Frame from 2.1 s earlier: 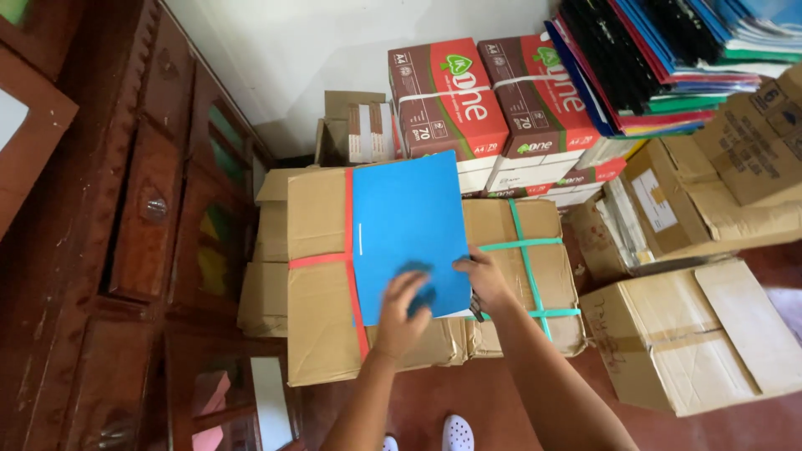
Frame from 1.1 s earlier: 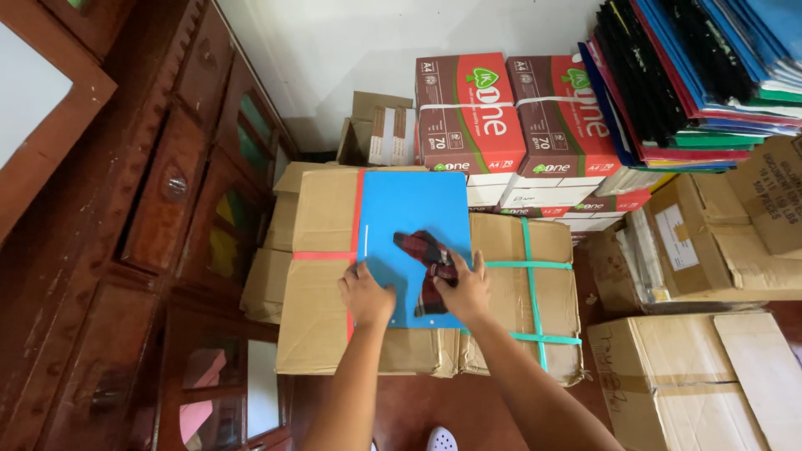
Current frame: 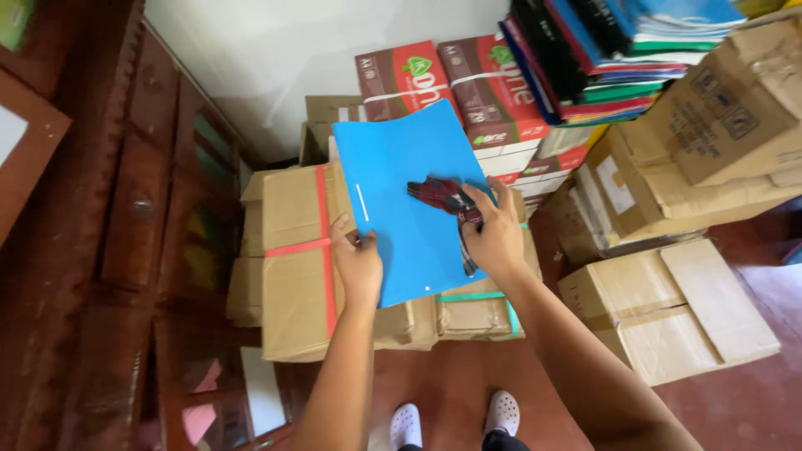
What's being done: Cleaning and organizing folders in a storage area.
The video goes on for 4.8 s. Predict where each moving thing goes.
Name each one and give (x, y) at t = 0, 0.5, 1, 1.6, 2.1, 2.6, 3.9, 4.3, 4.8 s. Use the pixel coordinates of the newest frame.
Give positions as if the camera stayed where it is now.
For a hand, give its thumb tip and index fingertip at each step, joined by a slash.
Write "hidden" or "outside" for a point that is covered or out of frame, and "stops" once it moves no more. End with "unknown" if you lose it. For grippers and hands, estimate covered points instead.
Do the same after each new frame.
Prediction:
blue plastic folder: (414, 200) (540, 163) (575, 103) outside outside outside outside stops
dark red plaid cloth: (451, 204) (556, 166) (579, 112) (605, 7) outside outside outside (521, 69) (408, 174)
left hand: (372, 235)/(345, 216) (497, 199)/(467, 178) (534, 145)/(501, 119) (562, 49)/(542, 8) (596, 9)/outside (581, 8)/outside (607, 37)/(581, 18) (534, 99)/(495, 83) (420, 210)/(375, 201)
right hand: (469, 228)/(462, 186) (593, 187)/(585, 147) (619, 131)/(613, 92) (663, 17)/outside outside (636, 7)/outside (656, 12)/outside (569, 83)/(557, 54) (446, 194)/(426, 170)

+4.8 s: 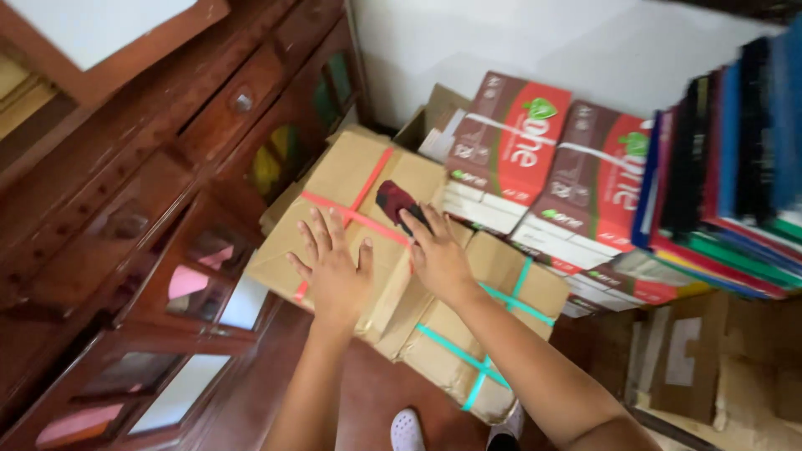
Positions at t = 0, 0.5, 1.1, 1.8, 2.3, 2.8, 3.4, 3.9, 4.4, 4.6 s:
dark red plaid cloth: (399, 205) (367, 219) (381, 217) (381, 217) (381, 217) (381, 217) (381, 217) hidden hidden hidden
left hand: (367, 246)/(332, 213) (319, 265)/(287, 235) (289, 269)/(257, 245) (273, 347)/(195, 337) (204, 392)/(97, 401) outside outside outside outside outside
right hand: (414, 246)/(402, 213) (361, 270)/(357, 243) (334, 268)/(323, 225) (335, 293)/(306, 252) (285, 310)/(252, 270) (162, 343)/(121, 300) outside outside outside outside

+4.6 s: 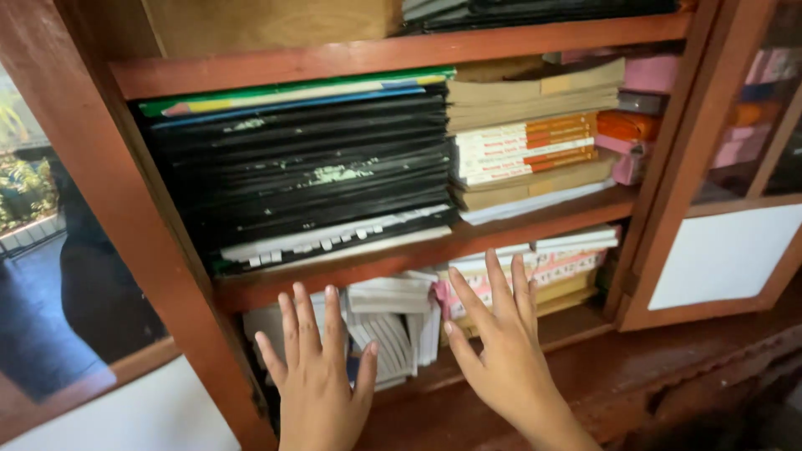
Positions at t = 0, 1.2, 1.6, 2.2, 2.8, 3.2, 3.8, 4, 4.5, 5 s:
left hand: (375, 349)/(330, 292) (472, 249)/(445, 193) (460, 185)/(437, 122) (445, 69)/outside (462, 54)/outside (462, 35)/outside outside outside outside outside
right hand: (449, 330)/(449, 275) (525, 232)/(535, 181) (519, 171)/(536, 117) (485, 64)/(507, 6) (495, 42)/outside (506, 10)/outside outside outside outside outside

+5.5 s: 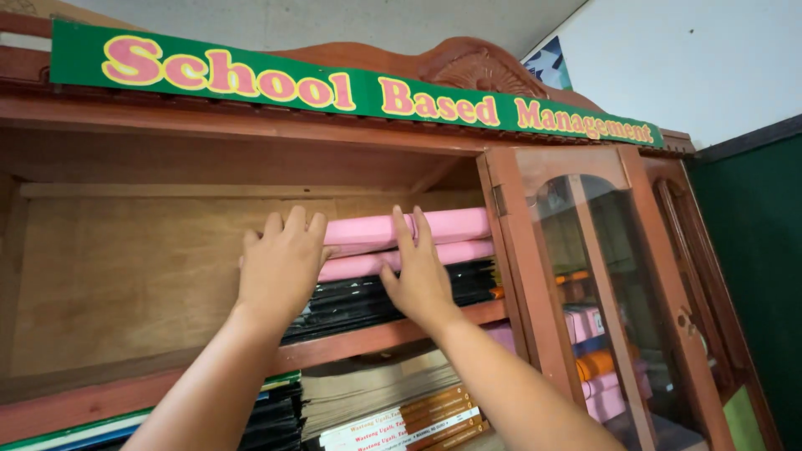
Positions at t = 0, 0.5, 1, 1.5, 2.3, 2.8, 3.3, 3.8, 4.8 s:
pink expanding folder with black cord: (382, 231) (344, 240) (362, 273) (388, 319) (470, 414) outside outside outside hidden
left hand: (328, 252)/(311, 233) (393, 267)/(378, 251) (434, 336)/(418, 313) (384, 313)/(335, 267) (425, 413)/(357, 359) outside outside outside unknown
right hand: (384, 269)/(396, 208) (414, 266)/(421, 224) (438, 264)/(451, 247) (446, 295)/(482, 274) (538, 413)/(578, 348) outside outside unknown

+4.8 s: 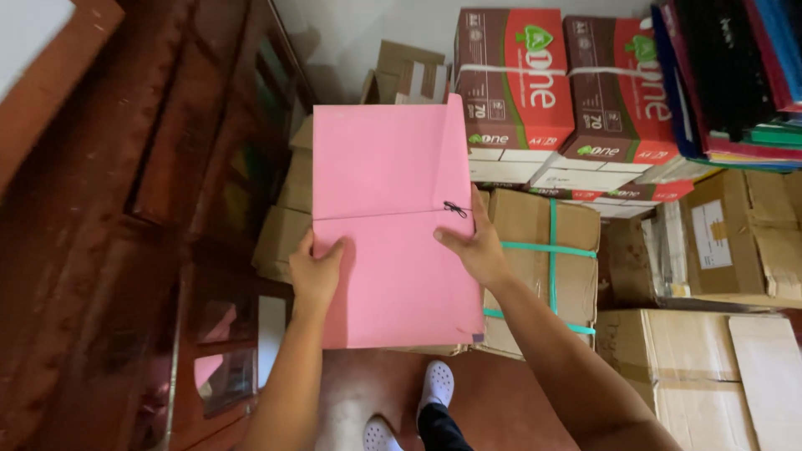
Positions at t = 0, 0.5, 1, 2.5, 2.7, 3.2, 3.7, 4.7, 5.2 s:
dark red plaid cloth: hidden hidden hidden (388, 254) (374, 298) (414, 278) (392, 128) (416, 240) (375, 263)
left hand: (353, 238)/(319, 226) (352, 234)/(315, 222) (350, 232)/(317, 224) (350, 238)/(315, 229) (351, 240)/(319, 229) (396, 230)/(389, 222) (394, 236)/(381, 218) (376, 241)/(360, 224) (356, 264)/(328, 238)
right hand: (429, 232)/(468, 180) (449, 213)/(455, 198) (465, 218)/(465, 232) (384, 283)/(389, 250) (380, 316)/(380, 299) (411, 300)/(409, 261) (397, 164)/(385, 117) (418, 252)/(426, 219) (383, 273)/(390, 245)

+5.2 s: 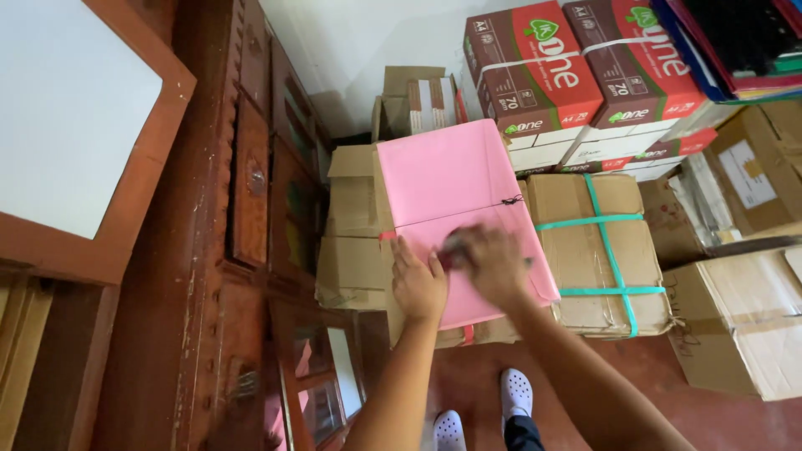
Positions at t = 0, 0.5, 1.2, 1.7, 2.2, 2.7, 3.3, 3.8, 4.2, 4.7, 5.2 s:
dark red plaid cloth: (459, 248) (501, 261) (431, 158) (479, 160) (460, 284) (418, 264) (379, 255) (396, 185) (401, 194) (398, 287) (405, 269)
left hand: (433, 257)/(403, 238) (431, 257)/(410, 237) (439, 247)/(416, 226) (441, 248)/(418, 226) (436, 252)/(423, 237) (424, 266)/(406, 246) (358, 245)/(352, 236) (411, 180)/(387, 159) (398, 184)/(393, 169) (405, 286)/(390, 263) (408, 275)/(395, 240)
right hand: (460, 261)/(461, 234) (495, 273)/(514, 242) (445, 166)/(437, 150) (481, 165)/(485, 140) (467, 299)/(466, 259) (419, 260)/(425, 256) (416, 233)/(410, 204) (413, 223)/(414, 191) (420, 228)/(419, 195) (434, 257)/(425, 237) (443, 275)/(432, 256)

